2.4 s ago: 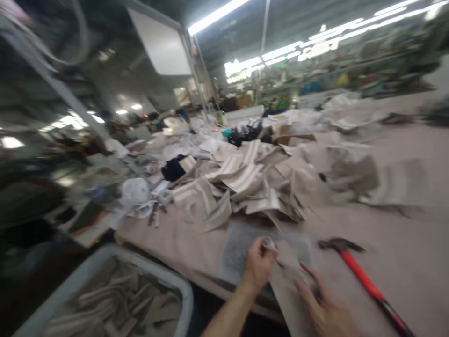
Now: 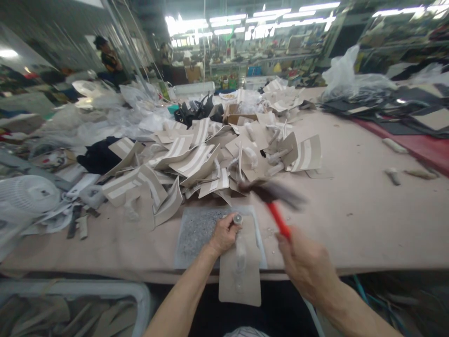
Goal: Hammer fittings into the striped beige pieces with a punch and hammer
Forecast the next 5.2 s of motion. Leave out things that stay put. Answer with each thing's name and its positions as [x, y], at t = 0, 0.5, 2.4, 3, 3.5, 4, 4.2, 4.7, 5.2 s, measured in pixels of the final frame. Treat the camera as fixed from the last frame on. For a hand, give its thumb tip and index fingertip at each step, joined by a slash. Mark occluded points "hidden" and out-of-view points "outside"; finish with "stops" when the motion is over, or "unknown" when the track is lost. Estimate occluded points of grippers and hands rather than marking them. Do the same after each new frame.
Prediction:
red and black claw hammer: [283, 227] [287, 233] [294, 240] stops
metal punch: [238, 221] [237, 222] [208, 218] [209, 219] [220, 215] [232, 212] stops
striped beige piece with handle: [248, 163] [248, 163] [241, 164] [257, 192] [245, 257] stops
left hand: [239, 225]/[242, 221] [239, 226]/[241, 221] [217, 218]/[214, 215] [215, 222]/[214, 219] [227, 218]/[225, 213] [239, 216]/[237, 212] stops
right hand: [275, 239]/[280, 251] [282, 234]/[285, 232] [235, 177]/[239, 175] [268, 192]/[263, 193] [258, 260]/[258, 235] [257, 261]/[247, 237] [261, 261]/[249, 236] [258, 259]/[248, 237] [256, 262]/[248, 238]

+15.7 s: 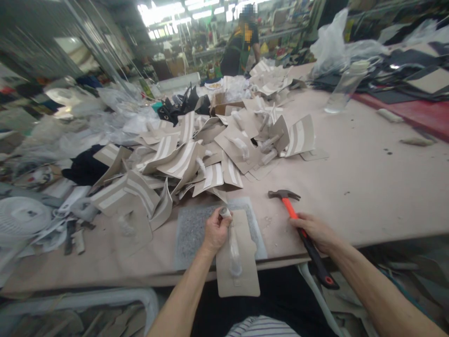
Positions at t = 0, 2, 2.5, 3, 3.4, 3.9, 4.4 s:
red and black claw hammer: [300, 229] hidden hidden hidden [283, 216] stops
metal punch: [225, 213] hidden hidden [198, 214] [200, 219] hidden hidden
striped beige piece with handle: [236, 254] hidden hidden outside hidden hidden hidden

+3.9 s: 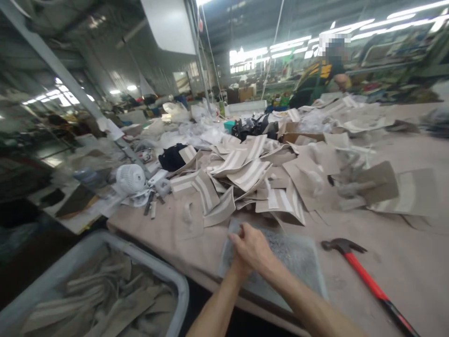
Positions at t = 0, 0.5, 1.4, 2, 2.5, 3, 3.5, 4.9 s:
red and black claw hammer: [368, 284] [368, 284] [368, 284] [388, 303] [390, 298] outside [373, 298] [400, 317]
metal punch: hidden hidden [289, 240] [288, 242] [292, 249] [293, 249] [293, 253] [277, 238]
striped beige piece with handle: [220, 208] [225, 208] [297, 307] [295, 304] [295, 304] [295, 304] [295, 304] [305, 304]
right hand: [235, 233]/[238, 234] [235, 206]/[231, 208] outside/[305, 326] [394, 319]/[392, 307] [374, 284]/[376, 300] outside [372, 303]/[377, 313] [318, 293]/[319, 277]

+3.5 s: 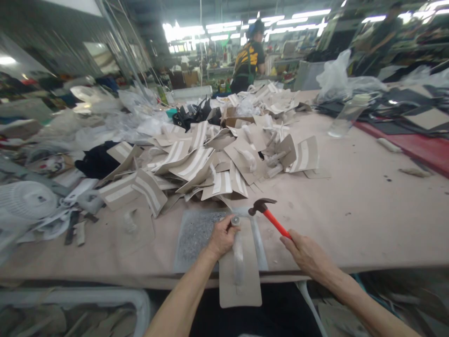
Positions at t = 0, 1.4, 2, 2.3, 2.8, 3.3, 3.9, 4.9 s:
red and black claw hammer: [284, 233] [297, 238] [297, 238] [297, 238] [295, 236] [292, 242] [346, 195] [288, 231]
metal punch: [235, 222] [220, 215] [227, 217] [227, 220] [228, 219] [233, 223] [233, 223] [214, 211]
left hand: [237, 227]/[239, 222] [226, 218]/[225, 215] [234, 220]/[232, 217] [234, 222]/[232, 220] [233, 223]/[232, 219] [235, 228]/[237, 222] [235, 229]/[237, 224] [219, 213]/[217, 213]
right hand: [284, 236]/[288, 242] [252, 246]/[253, 233] [240, 257]/[237, 240] [239, 257]/[241, 239] [293, 245]/[295, 240] [285, 234]/[288, 243] [303, 221]/[304, 228] [243, 257]/[237, 251]

